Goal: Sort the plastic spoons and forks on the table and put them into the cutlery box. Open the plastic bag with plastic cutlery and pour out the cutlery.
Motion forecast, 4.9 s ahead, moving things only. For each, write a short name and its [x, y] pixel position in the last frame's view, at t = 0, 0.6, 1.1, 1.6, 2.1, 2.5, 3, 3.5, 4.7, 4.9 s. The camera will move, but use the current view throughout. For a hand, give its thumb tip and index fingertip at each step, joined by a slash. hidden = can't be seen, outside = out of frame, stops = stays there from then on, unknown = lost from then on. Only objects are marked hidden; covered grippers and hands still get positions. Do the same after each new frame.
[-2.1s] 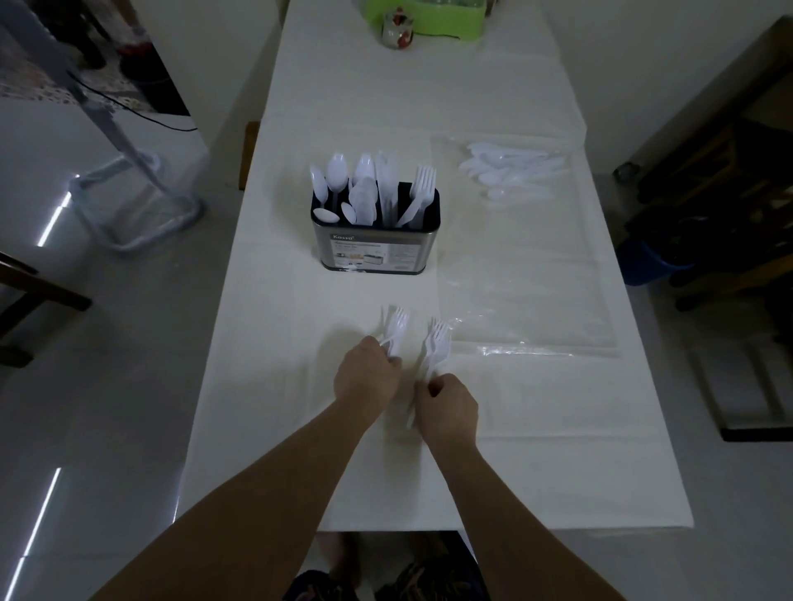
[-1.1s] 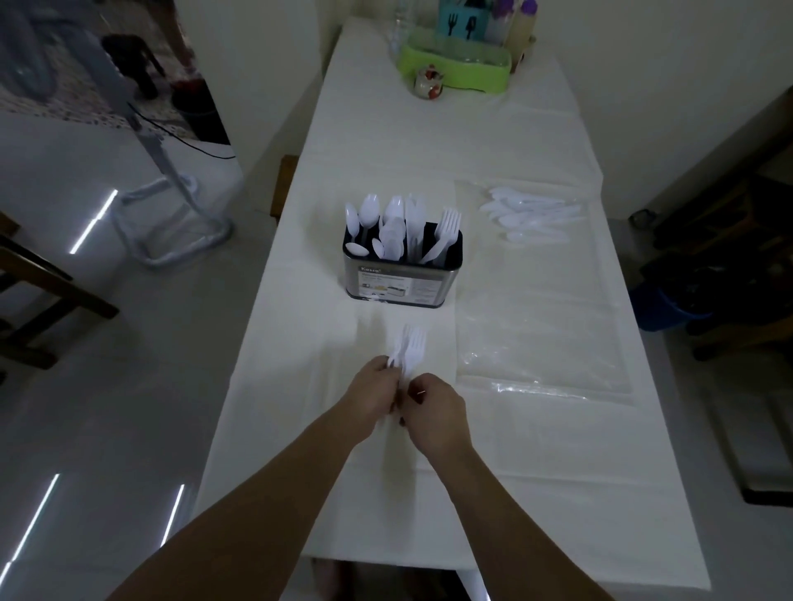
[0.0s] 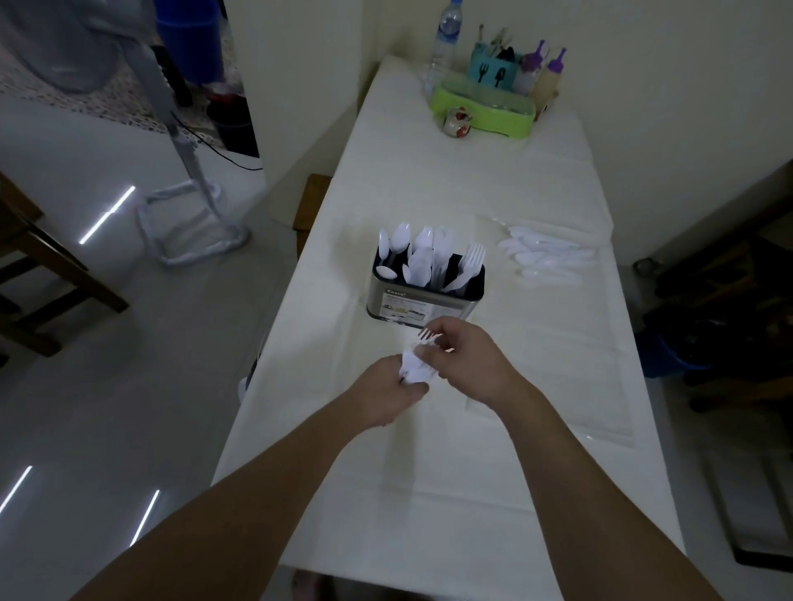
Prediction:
white plastic forks: [419, 359] [469, 340] [513, 300] [540, 262] [504, 256] [479, 267] [476, 267] [480, 269] hidden hidden
white plastic forks: [419, 359] [469, 340] [513, 300] [540, 262] [504, 256] [479, 267] [476, 267] [480, 269] hidden hidden
clear plastic bag: [551, 328] [551, 328] [551, 328] [551, 328] [551, 328] [551, 328] [551, 328] [551, 328] [551, 328] [567, 321]
left hand: [421, 381]/[420, 385] [471, 359]/[473, 363] [500, 313]/[483, 315] [488, 314]/[484, 288] [450, 299]/[448, 272] [444, 309]/[448, 283] [445, 314]/[449, 287] [464, 326]/[472, 310] [486, 350]/[467, 356] [487, 354]/[489, 363]
right hand: [417, 348]/[420, 342] [465, 344]/[467, 329] [525, 293]/[517, 279] [549, 248]/[545, 252] [512, 237]/[507, 236] [481, 268]/[478, 264] [478, 273]/[481, 261] [513, 294]/[525, 267] [615, 384]/[618, 380] [621, 382]/[629, 381]

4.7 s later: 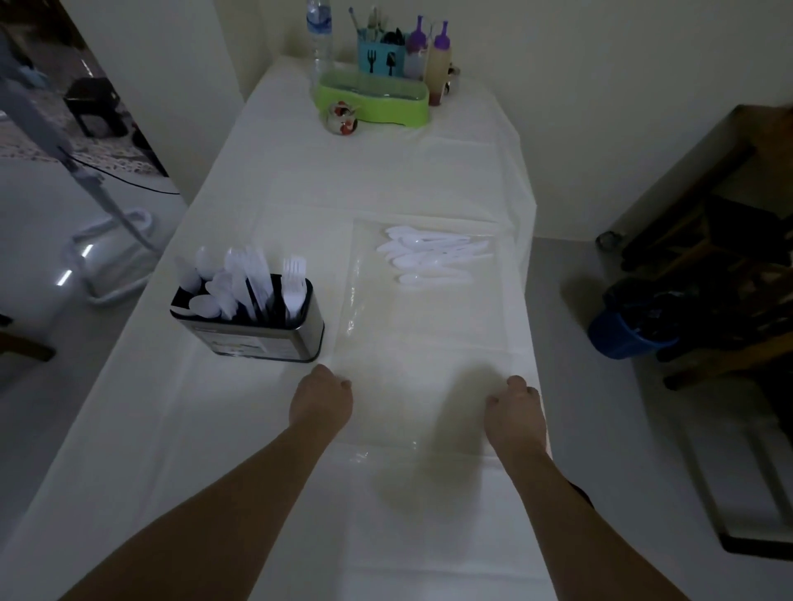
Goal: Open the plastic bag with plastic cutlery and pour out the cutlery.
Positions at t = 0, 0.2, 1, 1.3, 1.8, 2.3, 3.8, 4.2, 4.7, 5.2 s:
clear plastic bag: [428, 337] [427, 333] [391, 388] [365, 415] [347, 419] [333, 433] [317, 464] [315, 462] [313, 462] [306, 468]
bunch of white plastic cutlery: [434, 252] [434, 252] [446, 303] [446, 343] [437, 353] [433, 375] [417, 451] [414, 457] [391, 460] [328, 477]
left hand: [343, 378]/[327, 385] [341, 382]/[345, 392] [250, 423]/[254, 457] [242, 465]/[249, 485] [243, 487]/[243, 503] [230, 493]/[236, 510] [138, 484]/[132, 482] [131, 490]/[136, 479] [140, 511]/[154, 489] [148, 526]/[167, 486]
right hand: [496, 397]/[504, 391] [502, 394]/[517, 390] [457, 483]/[454, 477] [383, 541]/[377, 548] [355, 555]/[341, 563] [327, 570]/[323, 580] [462, 450]/[471, 453] [468, 447]/[455, 467] [458, 440]/[451, 462] [406, 413]/[396, 416]

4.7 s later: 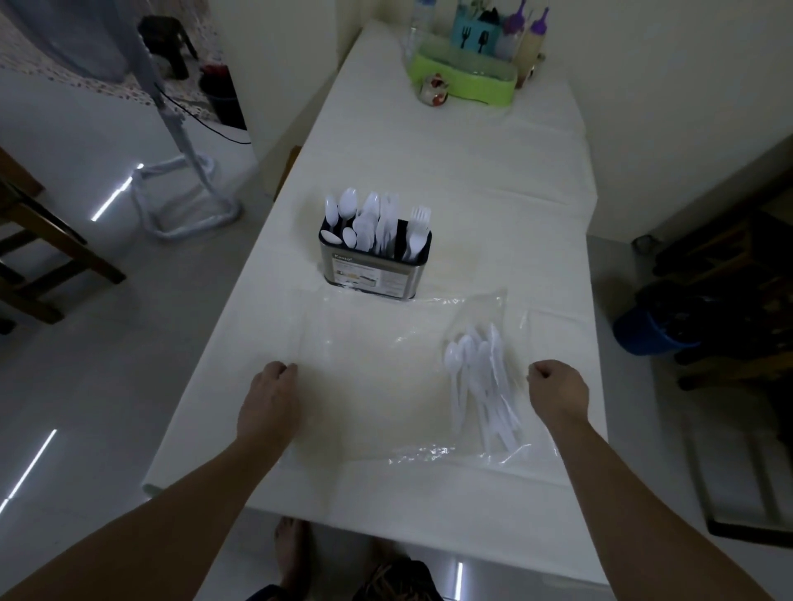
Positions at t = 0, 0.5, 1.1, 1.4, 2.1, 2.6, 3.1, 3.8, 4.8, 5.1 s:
clear plastic bag: [415, 378] [419, 377] [403, 370] [400, 364] [397, 363] [420, 379] [425, 384] [417, 390] [401, 384] [399, 386]
bunch of white plastic cutlery: [481, 384] [430, 390] [334, 389] [325, 389] [247, 380] [288, 384] [306, 382] [297, 355] stops
left hand: [285, 392]/[290, 379] [287, 406]/[296, 380] [288, 399]/[295, 365] [292, 401]/[296, 365] [293, 402]/[298, 366] [299, 406]/[303, 375] [297, 401]/[303, 372] [294, 387]/[301, 369] [284, 387]/[298, 384] [279, 382]/[293, 389]
right hand: [541, 374]/[533, 391] [533, 334]/[522, 336] [490, 317]/[476, 308] [461, 305]/[448, 297] [476, 262]/[464, 250] [550, 324]/[554, 315] [530, 366]/[574, 321] [406, 390]/[407, 380] [305, 378]/[306, 383] [305, 381]/[302, 386]

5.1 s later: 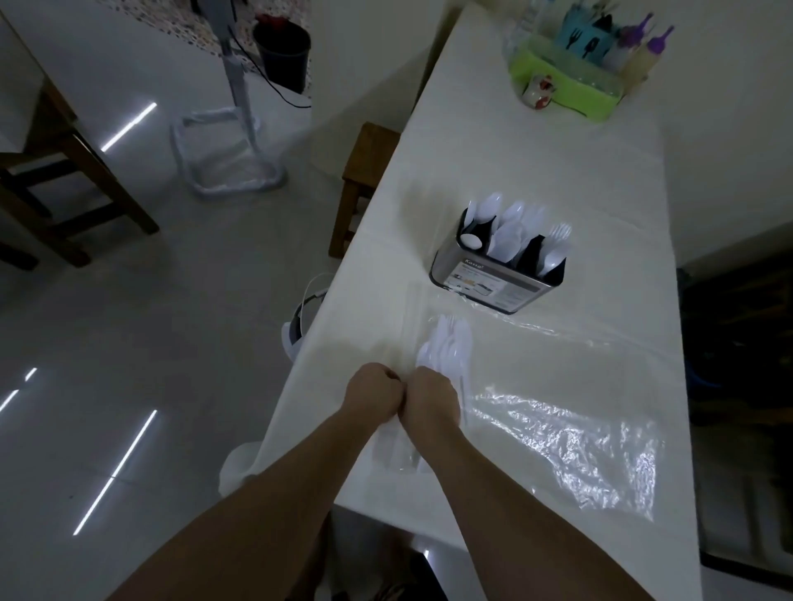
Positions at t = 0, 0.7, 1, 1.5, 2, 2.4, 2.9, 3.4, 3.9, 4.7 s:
clear plastic bag: [527, 409] [519, 403] [518, 404] [516, 403] [517, 411] [518, 411] [518, 414] [517, 409] [530, 415] [533, 423]
left hand: [393, 385]/[403, 393] [401, 385]/[401, 402] [405, 382]/[404, 394] [415, 377]/[415, 388] [407, 380]/[406, 395] [413, 377]/[402, 379] [384, 440]/[409, 416] [386, 460]/[419, 427] [390, 456]/[414, 428] [420, 376]/[426, 355]
right hand: [418, 386]/[411, 390] [422, 385]/[418, 398] [421, 386]/[417, 394] [429, 386]/[424, 393] [434, 388]/[439, 392] [446, 393]/[451, 399] [419, 415]/[428, 420] [437, 440]/[441, 456] [473, 455]/[478, 477] [445, 446]/[452, 463]

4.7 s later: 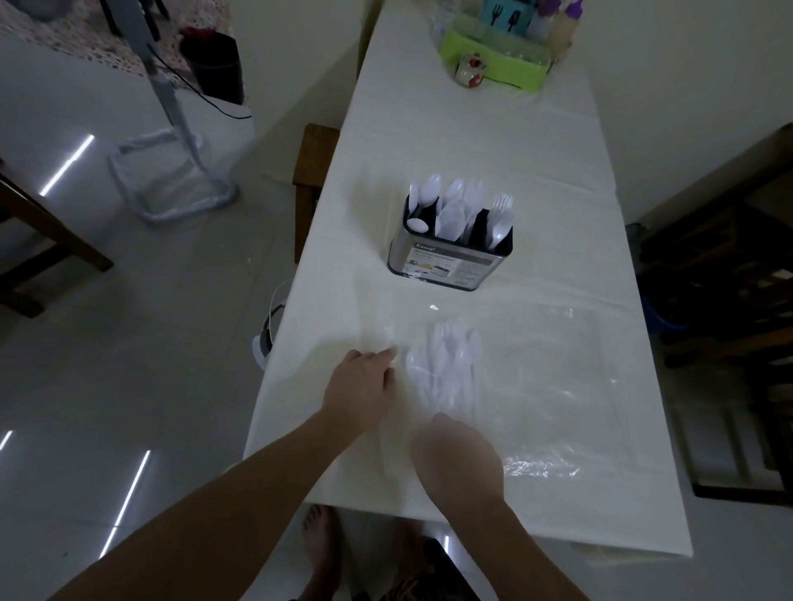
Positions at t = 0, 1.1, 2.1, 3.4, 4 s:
bunch of white plastic cutlery: [445, 372] [445, 372] [431, 379] [420, 360] [411, 357]
left hand: [389, 365]/[394, 344] [380, 358]/[388, 339] [427, 425]/[427, 419] [379, 393]/[402, 391] [428, 389]/[386, 365]
right hand: [420, 427]/[430, 442] [454, 349]/[442, 350] [467, 346]/[459, 349] [462, 354]/[451, 358] [453, 354]/[444, 360]

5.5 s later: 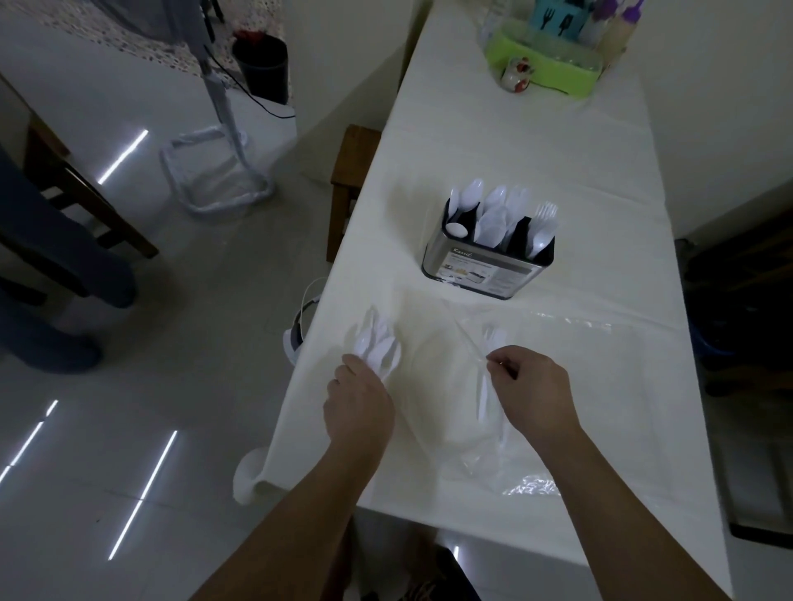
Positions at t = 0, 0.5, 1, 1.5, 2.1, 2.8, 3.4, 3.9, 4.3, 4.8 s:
clear plastic bag: [539, 403] [550, 407] [561, 411] [558, 407] [565, 407] [559, 406] [560, 410] [560, 406] [562, 408] [574, 388]
bunch of white plastic cutlery: [374, 349] [372, 368] stops
small bunch of white plastic cutlery: [491, 378] [491, 378] [515, 377] [495, 367] [486, 359] [487, 375] [404, 374] [415, 380] [413, 377] [438, 424]
left hand: [376, 386]/[347, 364] [458, 419]/[478, 406] [470, 421]/[484, 420] [478, 429]/[477, 431] [503, 395]/[461, 367] [464, 415]/[460, 403] [403, 403]/[387, 400] [415, 399]/[400, 413] [420, 395]/[407, 426] [470, 336]/[455, 325]
right hand: [496, 363]/[486, 366] [505, 368]/[498, 370] [539, 364]/[528, 366] [542, 363]/[532, 363] [527, 362]/[516, 364] [518, 362]/[508, 363] [496, 375]/[492, 375] [507, 426]/[510, 453] [558, 486]/[550, 521] [587, 477]/[580, 480]

